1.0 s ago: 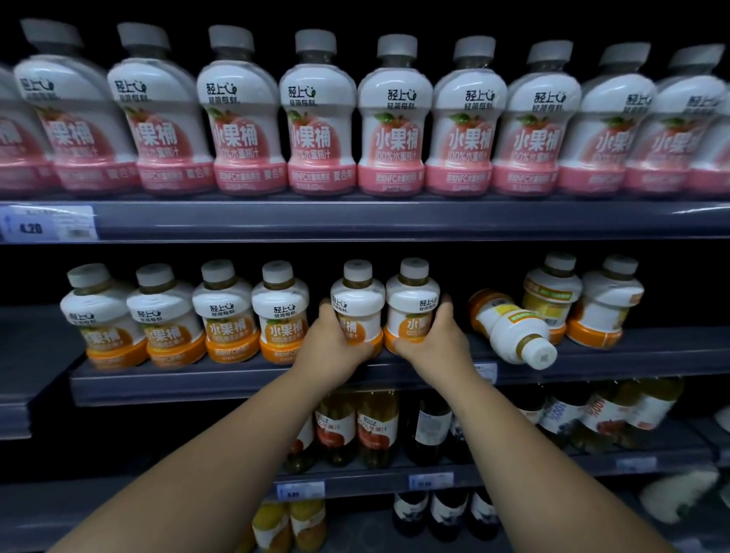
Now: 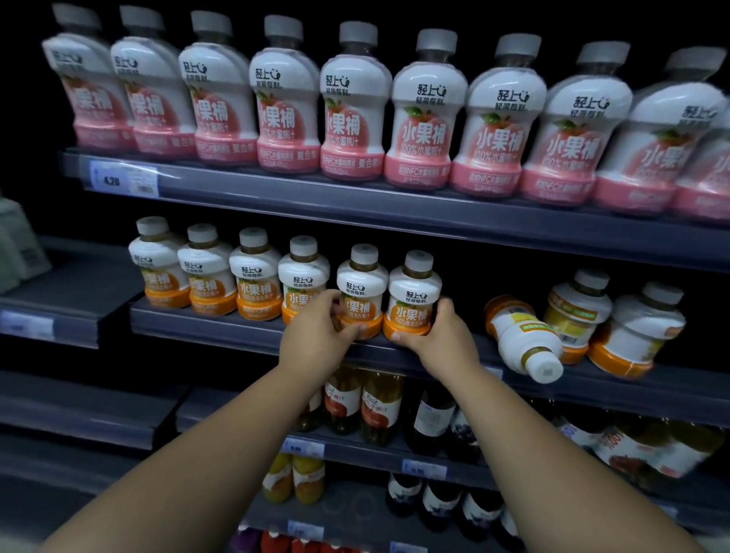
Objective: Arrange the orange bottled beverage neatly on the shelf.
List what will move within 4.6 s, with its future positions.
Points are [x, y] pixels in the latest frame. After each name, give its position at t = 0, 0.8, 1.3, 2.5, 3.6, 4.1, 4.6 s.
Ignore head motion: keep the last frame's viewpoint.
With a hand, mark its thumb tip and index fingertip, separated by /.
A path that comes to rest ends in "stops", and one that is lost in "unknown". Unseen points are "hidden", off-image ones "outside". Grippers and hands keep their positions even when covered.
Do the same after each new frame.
white and orange juice bottle: [522, 336] [522, 336] [530, 335] [478, 307] [468, 305] [461, 306] [459, 305]
white and orange juice bottle: [575, 316] [575, 316] [576, 317] [534, 313] [520, 311] [509, 313] [509, 311]
left hand: [364, 325]/[341, 291] [486, 375]/[473, 319] [544, 369]/[523, 311] [500, 338]/[463, 304] [484, 349]/[454, 318] [477, 355]/[456, 322] [592, 374]/[568, 337]
right hand: [391, 335]/[425, 309] [552, 336]/[596, 316] [563, 345]/[597, 322] [515, 345]/[560, 317] [506, 350]/[545, 307] [495, 351]/[533, 303] [630, 363]/[662, 344]

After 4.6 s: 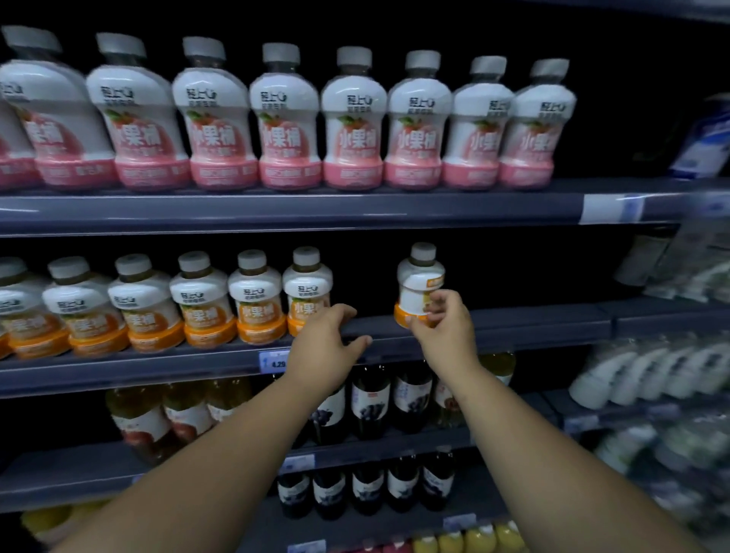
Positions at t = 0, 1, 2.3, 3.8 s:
white and orange juice bottle: [420, 286] [410, 289] [393, 288] [354, 292]
left hand: [369, 332]/[352, 305] [366, 312]/[357, 289] [318, 296]/[301, 264] [239, 349]/[254, 296]
right hand: [407, 316]/[429, 295] [393, 317]/[420, 282] [380, 325]/[418, 288] [310, 332]/[369, 289]

